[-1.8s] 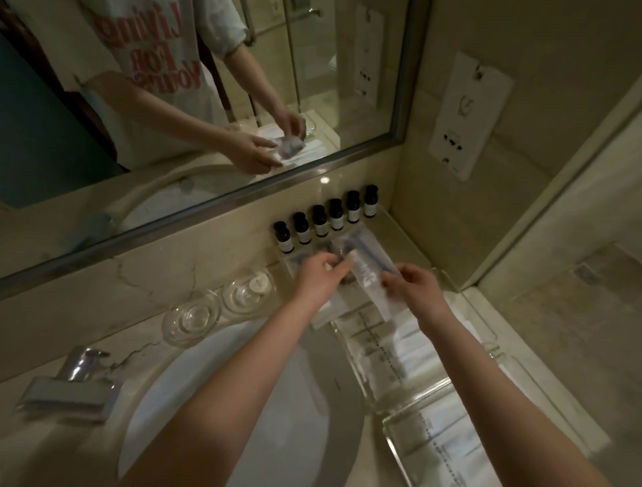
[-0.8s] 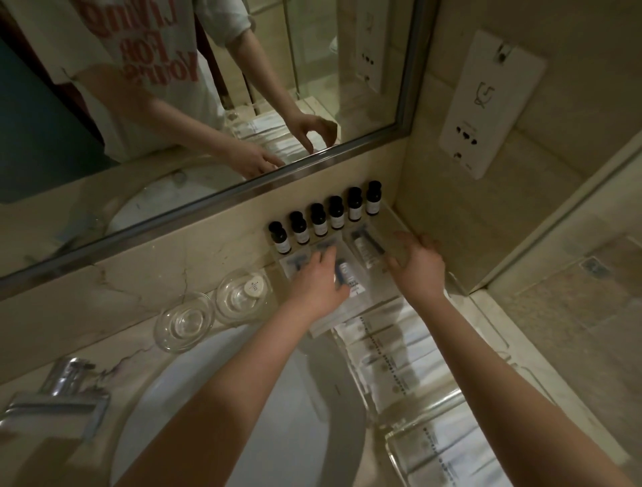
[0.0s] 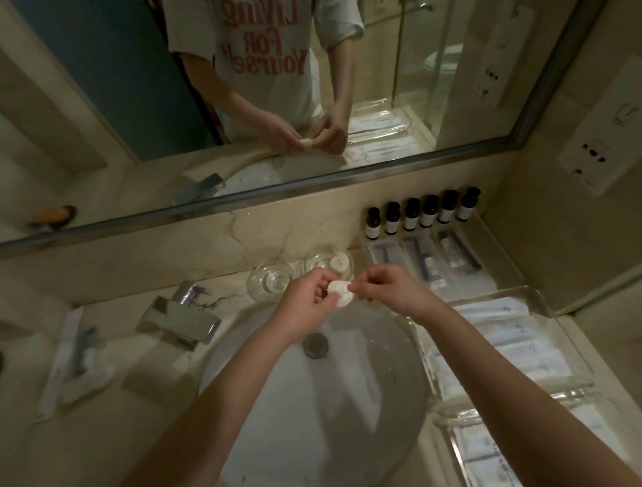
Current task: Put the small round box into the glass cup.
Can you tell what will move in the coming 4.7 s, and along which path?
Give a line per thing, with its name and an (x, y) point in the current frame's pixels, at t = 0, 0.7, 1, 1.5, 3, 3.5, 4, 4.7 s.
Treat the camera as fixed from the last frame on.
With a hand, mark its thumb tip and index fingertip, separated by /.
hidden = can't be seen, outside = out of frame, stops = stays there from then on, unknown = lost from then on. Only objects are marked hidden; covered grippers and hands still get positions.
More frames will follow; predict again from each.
small round white box: (340, 293) (314, 267) (318, 268) stops
razor kit in translucent packet: (85, 353) (85, 353) (85, 353) (85, 353) (85, 353) (71, 332) (82, 325) (74, 322)
long white toiletry packet: (60, 362) (60, 362) (60, 362) (60, 362) (60, 362) (50, 346) (72, 324) (40, 365)
left hand: (341, 296)/(341, 282) (313, 268)/(310, 262) (323, 275)/(317, 257) (321, 273)/(311, 256) (50, 394)/(44, 384) (41, 353)/(49, 348) (61, 344)/(64, 337) (18, 341)/(31, 334)
right hand: (349, 287)/(352, 294) (338, 263)/(338, 248) (334, 267)/(337, 250) (341, 264)/(337, 246) (66, 376)/(105, 353) (84, 341)/(86, 338) (97, 332)/(99, 330) (89, 334)/(84, 321)

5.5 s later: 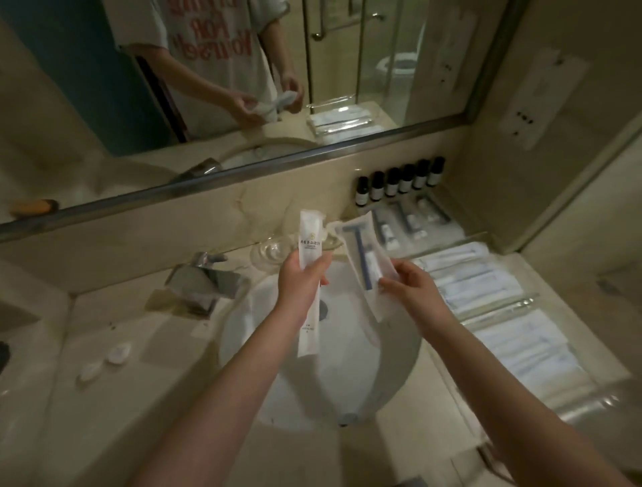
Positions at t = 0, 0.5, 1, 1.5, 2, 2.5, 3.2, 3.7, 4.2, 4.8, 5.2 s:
razor kit in translucent packet: (367, 261) (432, 251) (465, 201) (454, 205) (460, 208) stops
long white toiletry packet: (310, 283) (402, 246) (397, 225) (397, 227) (427, 217) (461, 276) (564, 345) (572, 388) (559, 394) (546, 398) (546, 398)
left hand: (329, 254)/(325, 256) (421, 223)/(417, 225) (410, 205)/(409, 211) (408, 209)/(407, 213) (421, 189)/(431, 188) (421, 232)/(417, 227) (499, 362)/(486, 359) (523, 401)/(508, 394) (514, 405)/(507, 393) (505, 398)/(495, 359) (496, 381)/(489, 351)
right hand: (381, 281)/(376, 269) (437, 262)/(436, 257) (475, 204)/(477, 200) (466, 211)/(473, 199) (437, 239)/(428, 240) (474, 300)/(482, 307) (596, 327)/(606, 326) (595, 372)/(608, 361) (571, 389)/(563, 389) (528, 376)/(527, 341) (520, 364)/(522, 329)

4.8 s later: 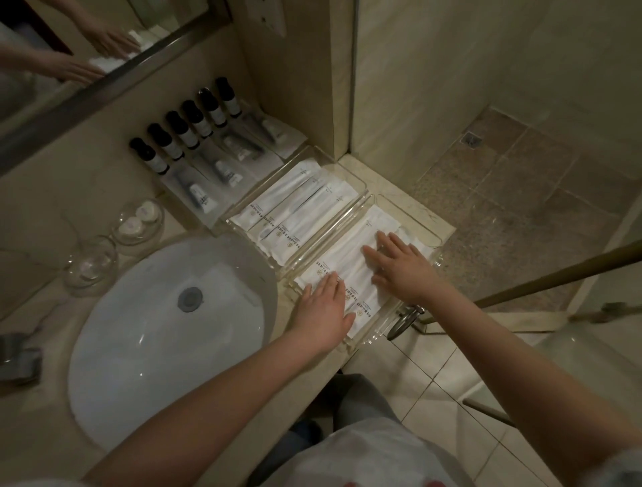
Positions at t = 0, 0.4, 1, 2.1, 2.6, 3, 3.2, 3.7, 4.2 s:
small round white box: hidden hidden outside outside outside outside outside (31, 260) (42, 258)
small round white box: outside outside outside outside outside outside (17, 292) (102, 230) (92, 247)
left hand: (353, 308)/(341, 274) (337, 299)/(330, 271) (77, 399)/(66, 383) outside outside outside outside (83, 266)/(72, 251) (81, 267)/(75, 254)
right hand: (372, 276)/(365, 243) (356, 271)/(351, 236) (133, 356)/(119, 335) outside outside outside (20, 311)/(8, 288) (98, 245)/(94, 223) (93, 255)/(86, 236)

